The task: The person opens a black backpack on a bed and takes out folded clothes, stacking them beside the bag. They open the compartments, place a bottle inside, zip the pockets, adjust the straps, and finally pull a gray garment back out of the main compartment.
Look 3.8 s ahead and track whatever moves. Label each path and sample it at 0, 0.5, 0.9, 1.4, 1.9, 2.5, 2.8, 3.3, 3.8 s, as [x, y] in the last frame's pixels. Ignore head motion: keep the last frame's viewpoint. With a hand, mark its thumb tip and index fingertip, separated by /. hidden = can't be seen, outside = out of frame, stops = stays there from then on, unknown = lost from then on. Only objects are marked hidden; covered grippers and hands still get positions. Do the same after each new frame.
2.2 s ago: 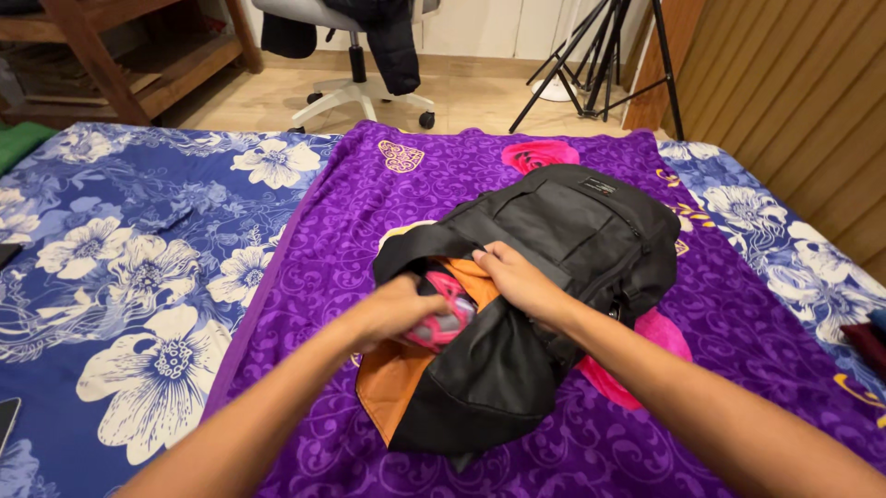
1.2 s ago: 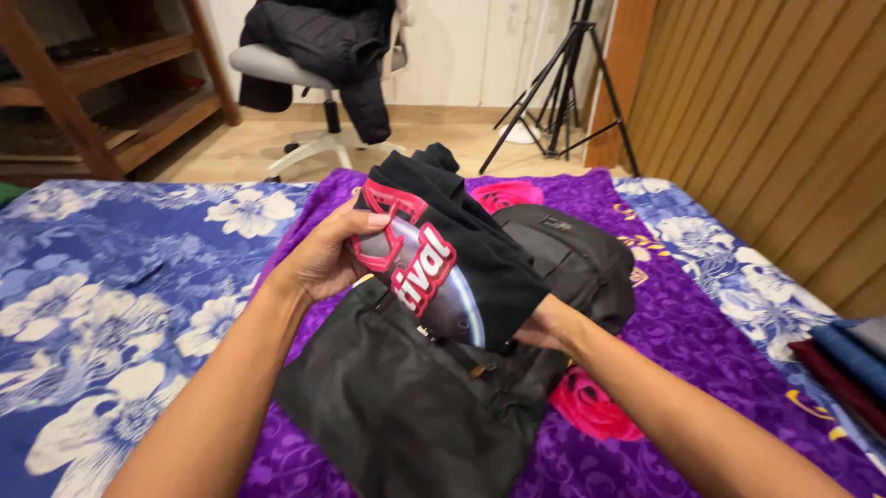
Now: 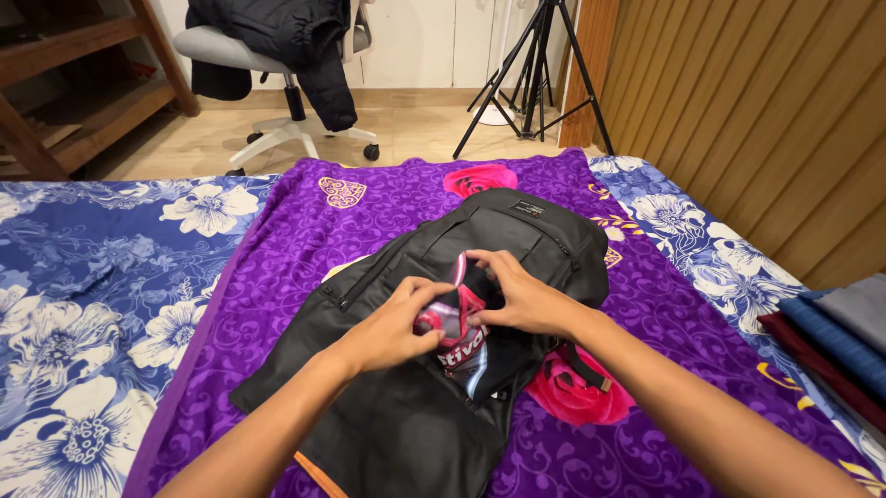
black T-shirt with pink print: [471, 329] [466, 334] [465, 313] [442, 334] [436, 339] [492, 276] [656, 301] [877, 398] outside
left hand: [439, 338]/[453, 289] [436, 355]/[437, 303] [405, 321]/[403, 291] [375, 287]/[363, 271] [372, 315]/[373, 323] [418, 226]/[424, 220] [586, 287]/[594, 291] [810, 330]/[814, 318] outside
right hand: [470, 324]/[464, 257] [468, 332]/[473, 308] [474, 246]/[476, 200] [512, 278]/[518, 270] [482, 311]/[518, 293] [578, 232]/[560, 231] [769, 258]/[722, 260] outside outside

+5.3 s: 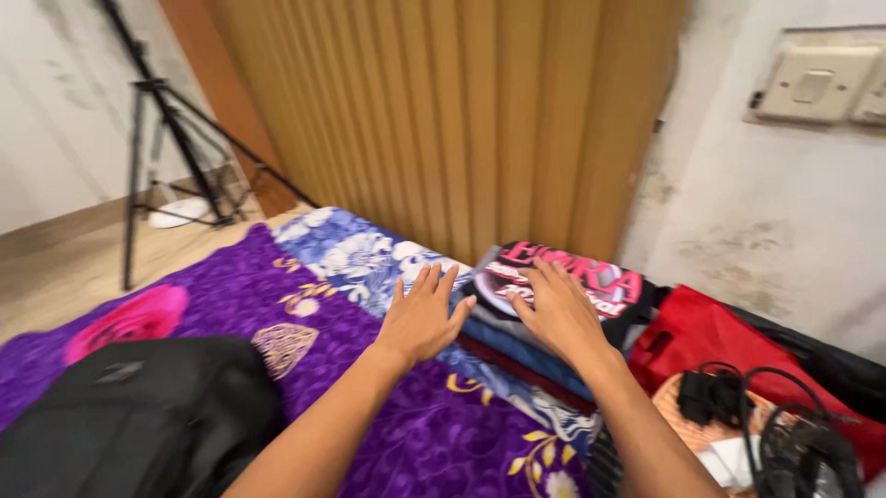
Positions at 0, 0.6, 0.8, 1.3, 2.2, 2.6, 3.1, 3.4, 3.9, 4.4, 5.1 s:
black backpack with orange lining: [131, 426] [131, 426] [131, 426] outside outside outside outside outside outside outside outside
left hand: [473, 301]/[451, 264] outside outside outside outside outside outside outside outside outside outside
right hand: [510, 297]/[526, 268] outside outside outside outside outside outside outside outside outside outside

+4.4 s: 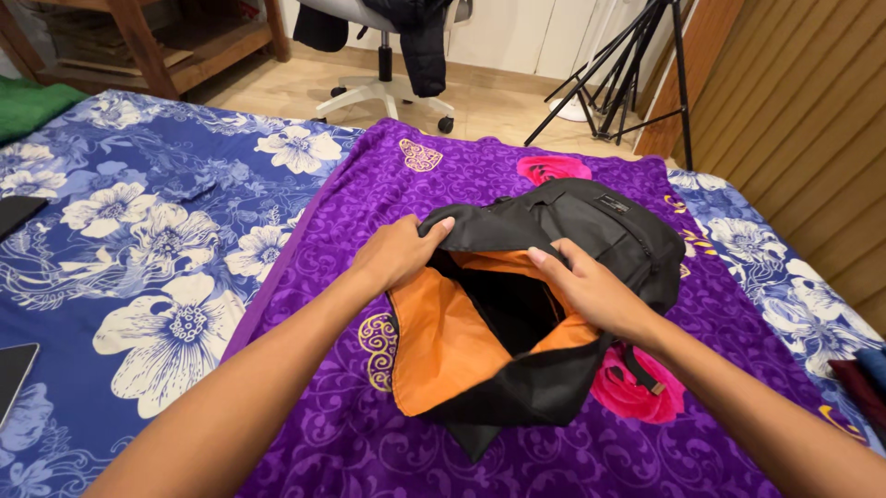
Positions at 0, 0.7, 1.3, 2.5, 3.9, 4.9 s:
black backpack with orange lining: [533, 293] [532, 288] [519, 298] [508, 301] [536, 268] [509, 283]
left hand: [449, 222]/[417, 234] [494, 387]/[508, 359] [496, 350]/[493, 342] [421, 334]/[427, 327] [499, 204]/[482, 210] [448, 264]/[432, 257]
right hand: [536, 256]/[545, 258] [552, 263]/[542, 276] [552, 234]/[536, 237] [490, 358]/[468, 358] [634, 256]/[636, 260] [598, 239]/[592, 247]

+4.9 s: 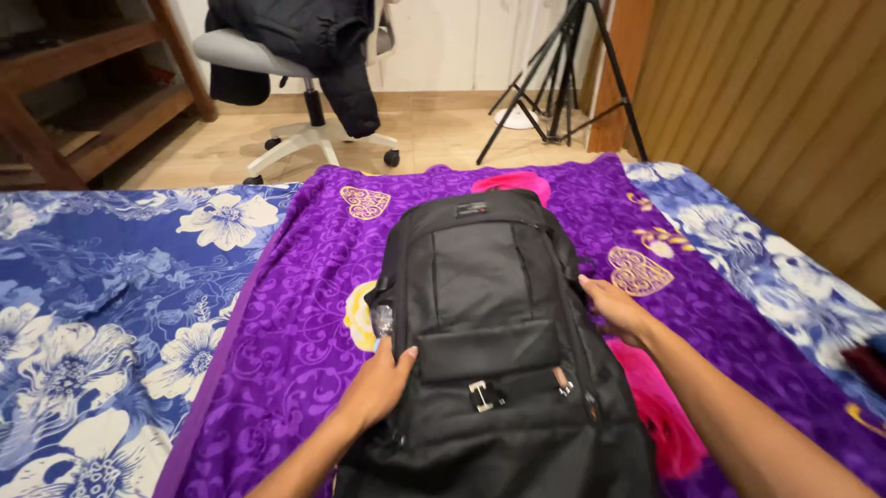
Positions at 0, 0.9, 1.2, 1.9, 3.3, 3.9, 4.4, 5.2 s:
black backpack with orange lining: [487, 353] [501, 340] [501, 318] [509, 322] [504, 334] stops
left hand: [411, 350]/[391, 339] [588, 289]/[587, 268] [584, 292]/[591, 262] [592, 286]/[592, 266] [590, 287]/[588, 267] [589, 287]/[587, 268] [591, 286]/[584, 266] [580, 272]/[578, 265]
right hand: [577, 276]/[572, 283] [591, 297]/[592, 279] [586, 296]/[587, 274] [589, 283]/[578, 286] [596, 283]/[583, 276] [596, 284]/[583, 277] [595, 275]/[578, 276] [590, 282]/[578, 272]

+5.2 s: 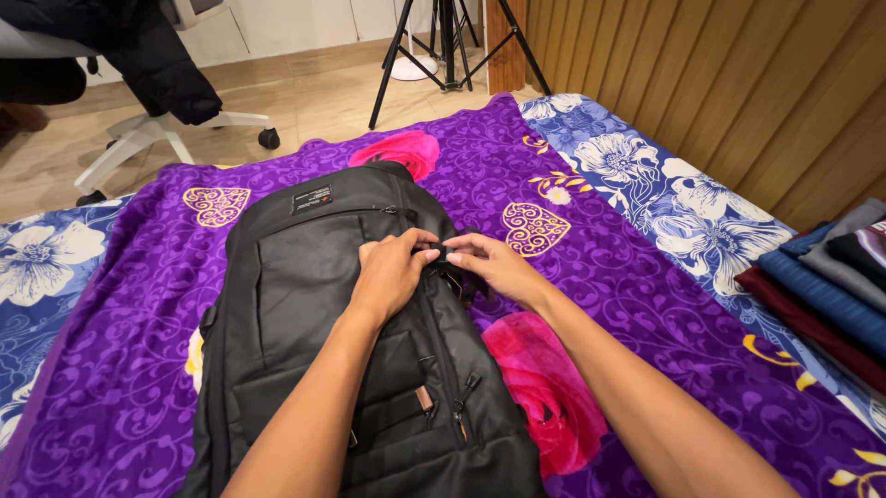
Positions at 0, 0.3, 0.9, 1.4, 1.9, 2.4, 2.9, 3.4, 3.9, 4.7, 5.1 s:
left hand: [432, 253]/[432, 243] [431, 253]/[436, 242] [428, 257]/[425, 244] [419, 248]/[417, 241] [413, 239]/[410, 242] [415, 238]/[412, 242] [442, 259]/[427, 242] [427, 244]/[418, 225] [446, 263]/[421, 233] [449, 348]/[441, 327] [455, 356]/[452, 331]
right hand: [453, 258]/[443, 248] [441, 267]/[442, 246] [438, 264]/[441, 241] [436, 266]/[440, 243] [443, 260]/[440, 241] [444, 258]/[441, 241] [447, 244]/[442, 228] [441, 265]/[434, 226] [468, 262]/[478, 264] [450, 300]/[454, 282] [444, 299]/[470, 274]

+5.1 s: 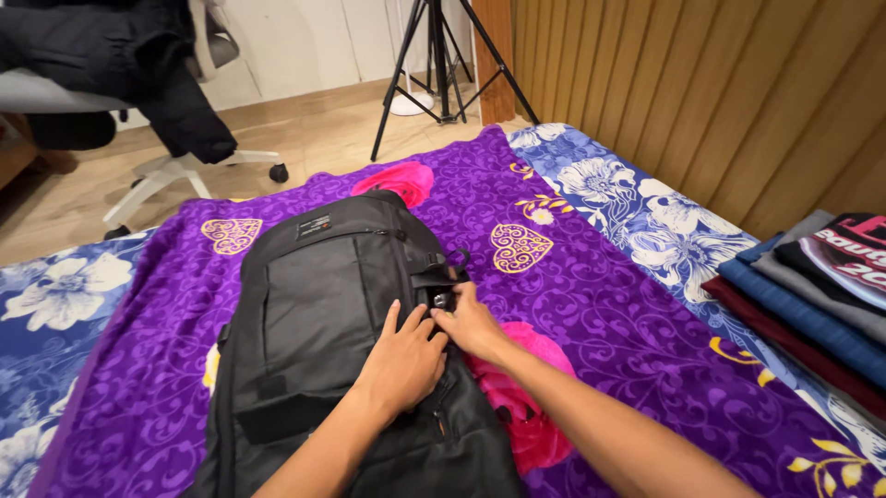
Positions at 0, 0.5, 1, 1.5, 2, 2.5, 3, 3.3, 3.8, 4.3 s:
black backpack with orange lining: [343, 357] [328, 393] stops
tea bottle with yellow cap: [440, 299] [455, 299] [466, 337] [431, 312] [588, 281] [874, 232] [808, 181] [784, 182] [749, 221] [756, 218]
left hand: [442, 359]/[439, 336] [397, 349]/[404, 330] [485, 396]/[442, 290] [470, 352]/[423, 291] [582, 349]/[532, 261] [639, 354]/[614, 313] [684, 380]/[664, 330] [676, 380]/[667, 325] [676, 374]/[670, 335] [678, 375]/[675, 329]
right hand: [433, 310]/[458, 287] [474, 288]/[481, 270] [431, 286]/[470, 271] [432, 339]/[432, 276] [586, 313]/[565, 268] [849, 249]/[869, 214] [783, 196]/[827, 162] [768, 193]/[803, 171] [736, 228]/[772, 212] [747, 217]/[791, 200]

